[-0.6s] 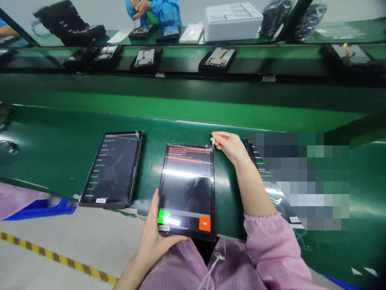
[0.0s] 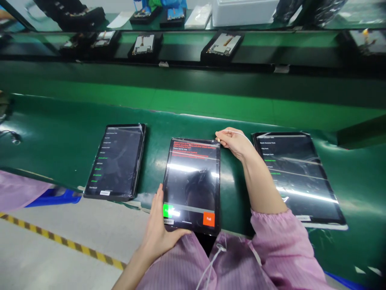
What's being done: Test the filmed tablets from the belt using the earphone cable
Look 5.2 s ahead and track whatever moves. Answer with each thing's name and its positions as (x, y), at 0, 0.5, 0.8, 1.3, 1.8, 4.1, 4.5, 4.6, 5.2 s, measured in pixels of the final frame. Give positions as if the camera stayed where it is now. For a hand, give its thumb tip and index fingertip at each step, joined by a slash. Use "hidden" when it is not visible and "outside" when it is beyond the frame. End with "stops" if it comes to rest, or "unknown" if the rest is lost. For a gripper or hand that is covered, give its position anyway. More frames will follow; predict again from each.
white earphone cable: (218, 139) (220, 138) (220, 139) (220, 138) (227, 130) (238, 164) (230, 177) (235, 175) (232, 130)
left hand: (188, 225)/(159, 187) (186, 225)/(160, 187) (187, 225)/(160, 188) (188, 225)/(161, 188) (189, 226)/(161, 188) (191, 229)/(165, 190) (189, 224)/(164, 189) (189, 223)/(163, 188) (174, 213)/(160, 185)
right hand: (211, 133)/(218, 136) (211, 133)/(219, 136) (209, 134)/(219, 136) (211, 134)/(220, 139) (209, 134)/(219, 139) (209, 263)/(200, 256) (206, 280)/(193, 268) (213, 235)/(207, 233) (214, 131)/(218, 142)

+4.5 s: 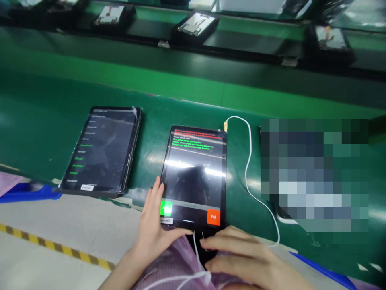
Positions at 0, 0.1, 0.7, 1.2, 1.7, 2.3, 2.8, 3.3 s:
black tablet with protective film: (194, 177) (195, 180) (196, 186) (196, 182) (192, 182) (185, 183) (183, 184) (181, 182)
white earphone cable: (248, 169) (251, 167) (242, 118) (240, 117) (237, 118) stops
left hand: (189, 224)/(162, 183) (188, 223)/(160, 182) (171, 212)/(156, 180) (162, 201)/(160, 177) (163, 205)/(161, 176) (164, 202)/(162, 174) (174, 170)/(164, 149) (204, 193)/(159, 157)
right hand: outside/(201, 284) (227, 241)/(217, 237) (221, 119)/(223, 133) (221, 125)/(222, 131) (219, 125)/(223, 131) (213, 124)/(223, 133) (212, 125)/(222, 132) (213, 124)/(222, 130)

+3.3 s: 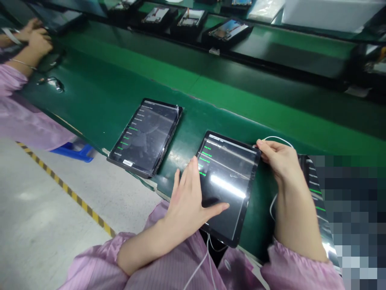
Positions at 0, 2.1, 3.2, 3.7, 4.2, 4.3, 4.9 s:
black tablet with protective film: (224, 185) (301, 94) (318, 101) stops
white-edged tablet with protective film: (349, 216) (349, 216) (240, 211) (227, 200) (224, 200) (224, 200) (227, 197)
white earphone cable: (277, 139) outside (342, 267) (341, 233) (379, 197) (364, 187) (320, 152)
left hand: (225, 201)/(195, 155) (258, 115)/(260, 81) (206, 199)/(212, 182) (197, 178)/(202, 164) (197, 188)/(209, 175) (198, 188)/(209, 175) (210, 236)/(200, 182)
right hand: (252, 138)/(256, 146) outside (300, 226)/(294, 213) (313, 210)/(301, 203) (352, 190)/(333, 193) (320, 175)/(310, 184) (273, 138)/(272, 148)

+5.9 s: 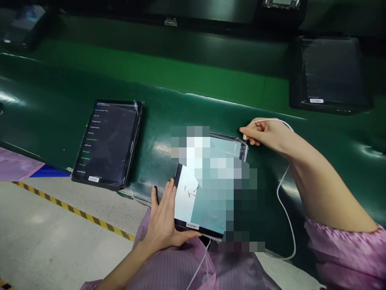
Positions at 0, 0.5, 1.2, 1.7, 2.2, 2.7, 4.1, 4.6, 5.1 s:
white earphone cable: (281, 181) (281, 136) (278, 161) stops
left hand: (201, 230)/(173, 186) (202, 231)/(173, 184) (178, 155)/(185, 146) (189, 143)/(196, 131) (193, 145)/(204, 131) (189, 161)/(199, 157) (181, 211)/(177, 163) (175, 184)/(182, 164) (180, 181)/(179, 154)
right hand: (230, 131)/(244, 136) (243, 133)/(240, 139) (290, 157)/(281, 158) (294, 155)/(280, 158) (295, 155)/(279, 159) (293, 155)/(280, 158) (294, 152)/(281, 159) (293, 161)/(277, 162) (246, 224)/(235, 223)

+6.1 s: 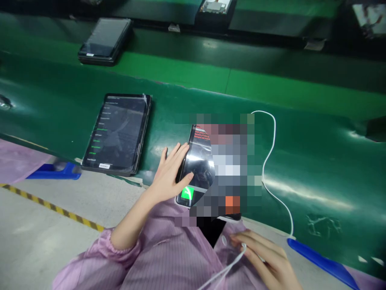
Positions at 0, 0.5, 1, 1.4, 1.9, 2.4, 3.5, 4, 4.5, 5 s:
white-edged tablet with protective film: (215, 170) (214, 169) (214, 169) (215, 171) (209, 173) (204, 178) (210, 174) (210, 172) (213, 172) (214, 172)
white earphone cable: (264, 173) (265, 173) (266, 173) (266, 172) (263, 169) (266, 167) (273, 171) (268, 170) (265, 177) (271, 178)
left hand: (194, 173)/(190, 144) (193, 172)/(190, 144) (193, 172)/(190, 145) (208, 214)/(185, 166) (196, 208)/(179, 167) (191, 215)/(176, 171) (199, 209)/(182, 169) (200, 207)/(182, 169) (205, 209)/(184, 169) (205, 211)/(186, 171)

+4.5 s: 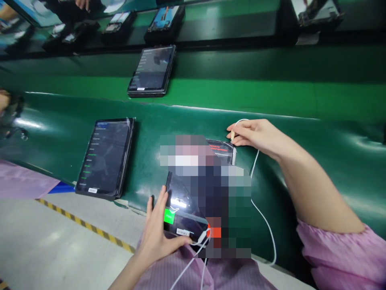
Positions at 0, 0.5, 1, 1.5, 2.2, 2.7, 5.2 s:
white-edged tablet with protective film: (197, 192) (198, 191) (199, 191) (200, 191) (201, 191) (201, 192) (342, 179)
white earphone cable: (253, 197) (257, 198) (253, 179) (259, 192) (257, 179) (257, 174) hidden
black tablet with protective film: (152, 70) (152, 70) (152, 70) (152, 70) (152, 70) (152, 70) (259, 28)
right hand: (223, 129)/(228, 134) (221, 133)/(230, 139) (223, 134)/(234, 141) (224, 136)/(235, 142) (223, 137)/(229, 142) (227, 138)/(235, 145) unknown

